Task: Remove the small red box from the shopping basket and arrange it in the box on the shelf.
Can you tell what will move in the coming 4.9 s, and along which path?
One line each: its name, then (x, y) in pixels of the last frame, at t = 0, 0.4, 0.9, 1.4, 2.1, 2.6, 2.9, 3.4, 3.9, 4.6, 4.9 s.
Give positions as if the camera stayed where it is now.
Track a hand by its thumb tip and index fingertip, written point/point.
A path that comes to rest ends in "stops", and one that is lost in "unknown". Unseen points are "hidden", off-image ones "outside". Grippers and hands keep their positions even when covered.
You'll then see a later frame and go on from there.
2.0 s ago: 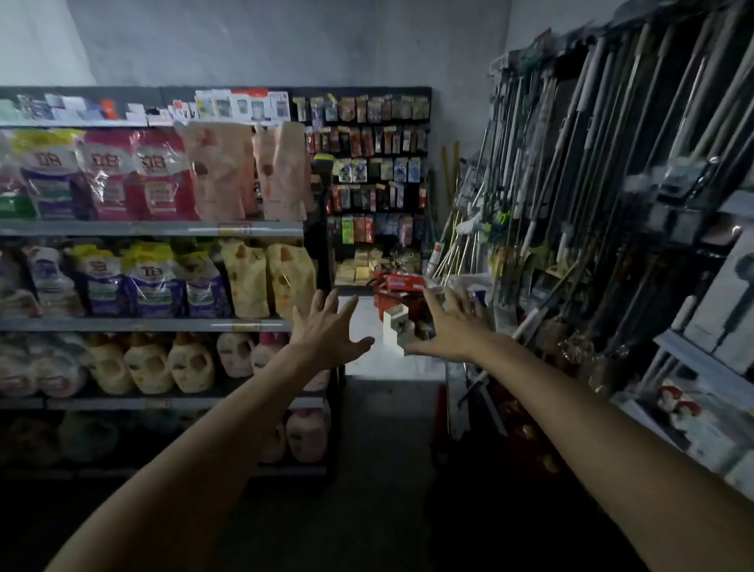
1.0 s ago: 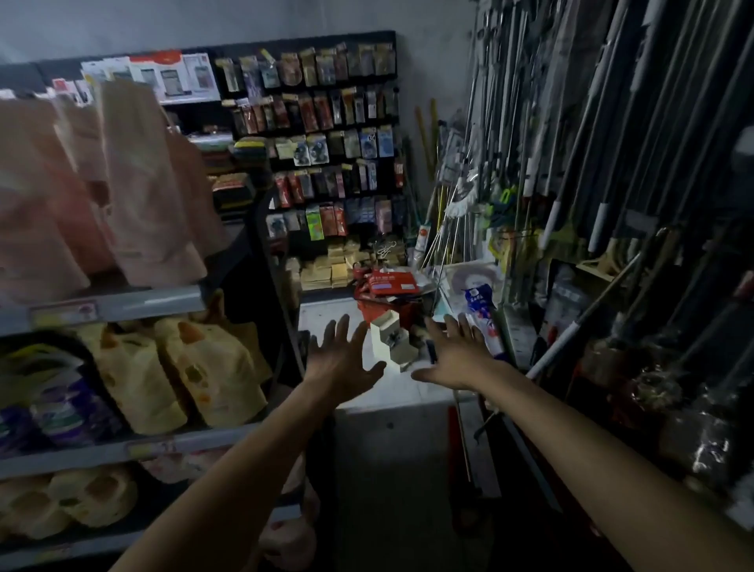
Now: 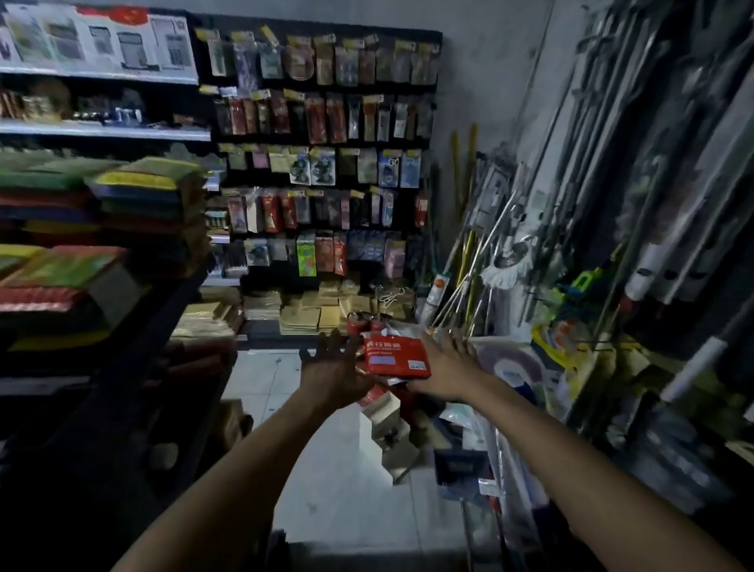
left hand: (382, 377)/(362, 332) (351, 305)/(333, 283) (283, 264)/(264, 251) (213, 247)/(192, 238) (97, 221)/(67, 211) (10, 222)/outside outside outside outside (23, 320)/(34, 311) (39, 324)/(49, 316)
right hand: (403, 383)/(423, 326) (372, 302)/(380, 269) (305, 263)/(305, 240) (235, 241)/(230, 224) (119, 219)/(106, 203) (32, 229)/(22, 214) (19, 233)/(13, 220) (8, 235)/(11, 225) outside/(13, 251) (36, 323)/(54, 314) (50, 334)/(68, 325)

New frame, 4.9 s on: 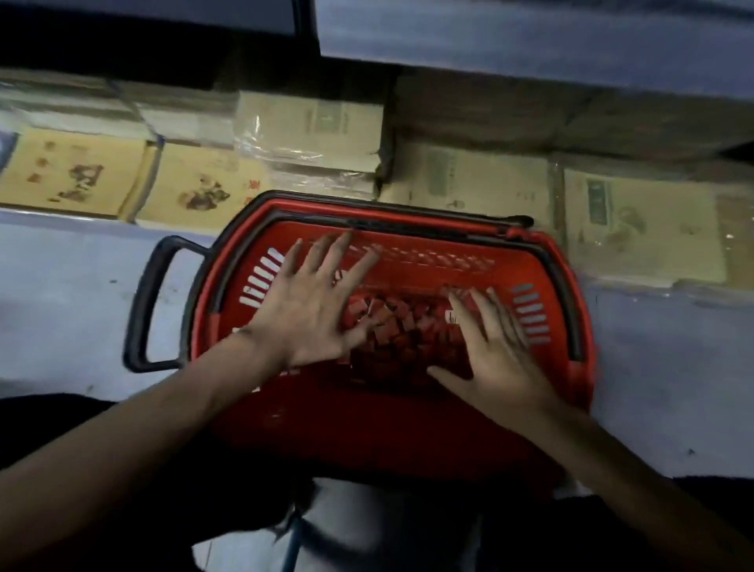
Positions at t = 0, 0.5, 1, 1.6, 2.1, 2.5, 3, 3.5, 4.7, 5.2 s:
handful of small red boxes: hidden hidden hidden hidden hidden hidden hidden (363, 331) (163, 233) (252, 103)
left hand: (377, 314)/(372, 242) (370, 419)/(368, 324) (337, 400)/(340, 310) (309, 339)/(327, 280) (313, 335)/(323, 294) (308, 336)/(322, 301) (304, 337)/(304, 310) (256, 340)/(252, 319) (142, 181)/(191, 184) (239, 39)/(279, 39)
right hand: (428, 359)/(456, 288) (417, 436)/(457, 348) (443, 413)/(468, 315) (449, 375)/(438, 308) (406, 386)/(389, 325) (405, 359)/(362, 331) (402, 357)/(367, 346) (366, 353)/(355, 339) (159, 265)/(108, 244) (230, 42)/outside

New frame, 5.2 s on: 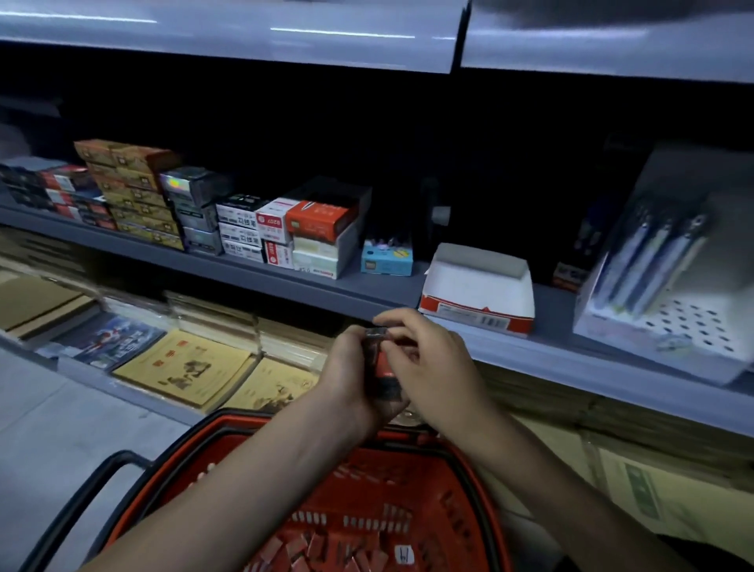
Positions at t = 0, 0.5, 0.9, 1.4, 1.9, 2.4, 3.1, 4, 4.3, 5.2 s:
handful of small red boxes: (382, 368) (401, 324) (405, 283) (413, 278) (384, 278) (403, 277) (396, 264) (412, 261) (436, 254) (453, 248)
small red box: (378, 335) (472, 247) (444, 264) stops
small red box: hidden hidden hidden (421, 257) (485, 239) hidden hidden (467, 271) stops
small red box: hidden hidden hidden hidden hidden (420, 255) (454, 266) hidden hidden (482, 274)
small red box: hidden hidden hidden hidden hidden hidden hidden (503, 237) (484, 272) hidden
left hand: (381, 334)/(410, 344) (411, 303)/(426, 303) (419, 250)/(422, 271) (421, 217)/(439, 250) (377, 244)/(404, 267) (415, 233)/(423, 247) (397, 251)/(410, 245) (405, 259)/(417, 248) (444, 249)/(451, 256) (449, 246)/(445, 232)
right hand: (385, 341)/(373, 316) (476, 246)/(471, 236) (465, 267)/(447, 264) (423, 251)/(421, 243) (482, 243)/(496, 251) (423, 238)/(423, 237) (460, 266)/(449, 263) (510, 237)/(506, 233) (486, 264)/(477, 264) (510, 253)/(485, 244)

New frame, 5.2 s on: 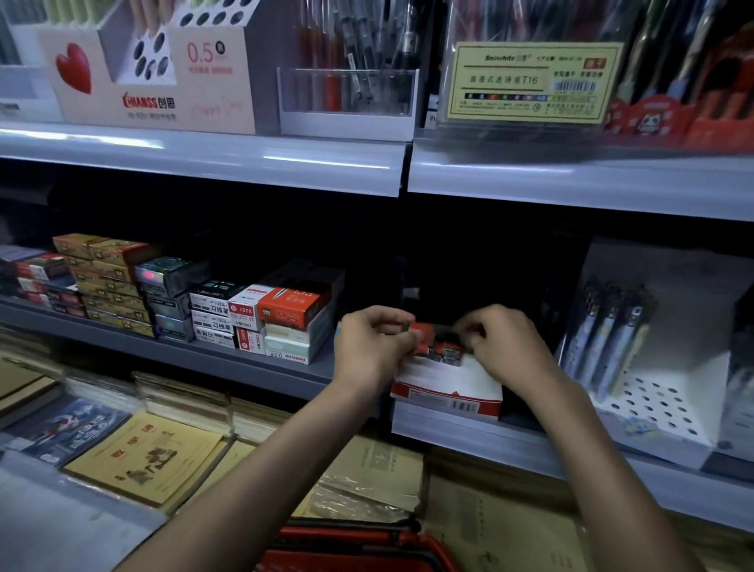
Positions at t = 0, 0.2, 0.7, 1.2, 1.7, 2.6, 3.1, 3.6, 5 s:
handful of small red boxes: (419, 335) (445, 336) hidden hidden hidden hidden hidden hidden hidden
left hand: (415, 333)/(411, 319) (445, 331)/(448, 318) (471, 356)/(478, 356) (394, 375)/(392, 344) outside/(230, 513) outside outside outside outside
right hand: (476, 335)/(452, 325) (497, 324)/(472, 311) (500, 340)/(474, 333) (425, 367)/(424, 341) outside/(279, 520) outside outside outside outside

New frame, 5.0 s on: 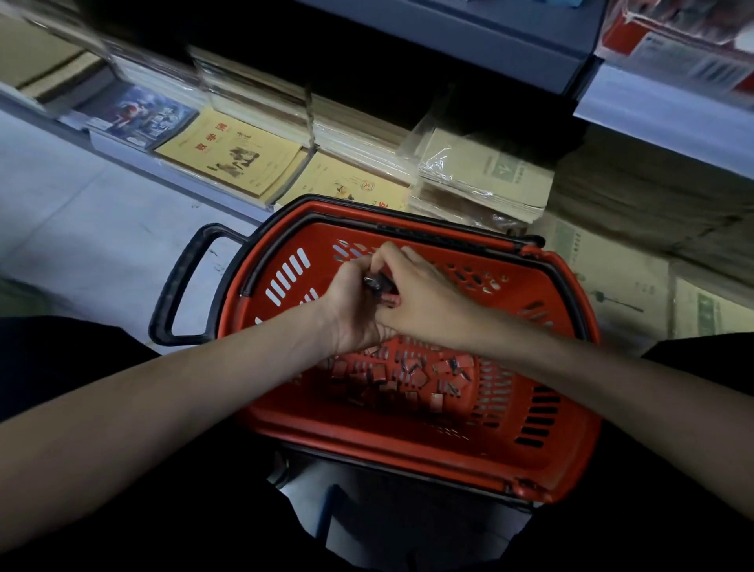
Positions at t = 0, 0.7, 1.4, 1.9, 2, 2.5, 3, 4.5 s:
handful of small red boxes: (379, 284) (353, 314) (361, 299) (406, 231) (445, 204) (663, 19) outside outside
small red box: hidden hidden (415, 317) (445, 209) (477, 184) outside outside hidden
left hand: (382, 265)/(409, 281) (362, 293)/(380, 305) (365, 278)/(391, 289) (421, 179)/(445, 223) (470, 156)/(481, 198) outside/(674, 21) outside outside
right hand: (376, 310)/(374, 275) (416, 375)/(399, 354) (416, 333)/(418, 315) (441, 208)/(436, 207) (474, 183)/(466, 190) outside outside outside

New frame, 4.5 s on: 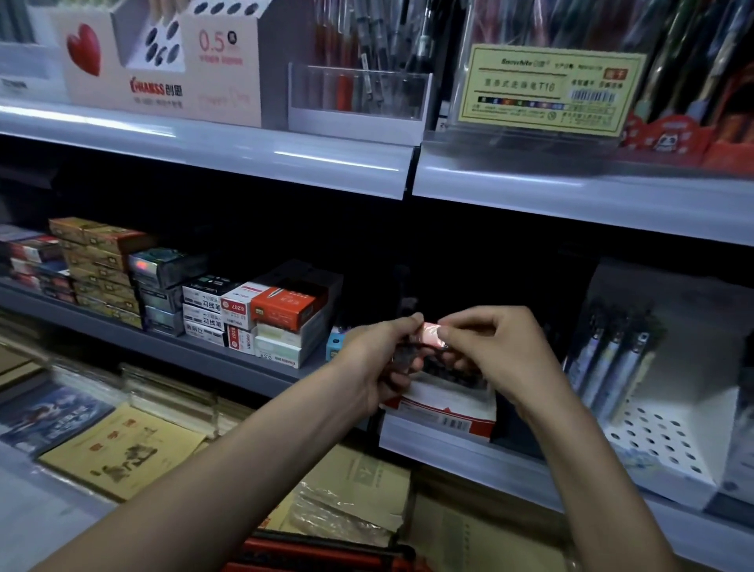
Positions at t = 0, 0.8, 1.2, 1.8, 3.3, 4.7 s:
handful of small red boxes: (405, 354) (395, 367) (370, 354) (371, 353) (361, 344) (414, 368)
small red box: (432, 336) (426, 344) (420, 354) hidden (404, 368) (404, 368)
small red box: hidden hidden hidden (391, 340) (431, 363) (434, 376)
left hand: (425, 323)/(422, 338) (426, 323)/(419, 347) (381, 320)/(388, 339) (396, 330)/(397, 342) (362, 332)/(370, 340) (417, 378)/(420, 346)
right hand: (436, 327)/(436, 323) (442, 325)/(434, 337) (439, 354)/(433, 340) (410, 324)/(400, 335) (434, 349)/(436, 337) (444, 368)/(442, 338)

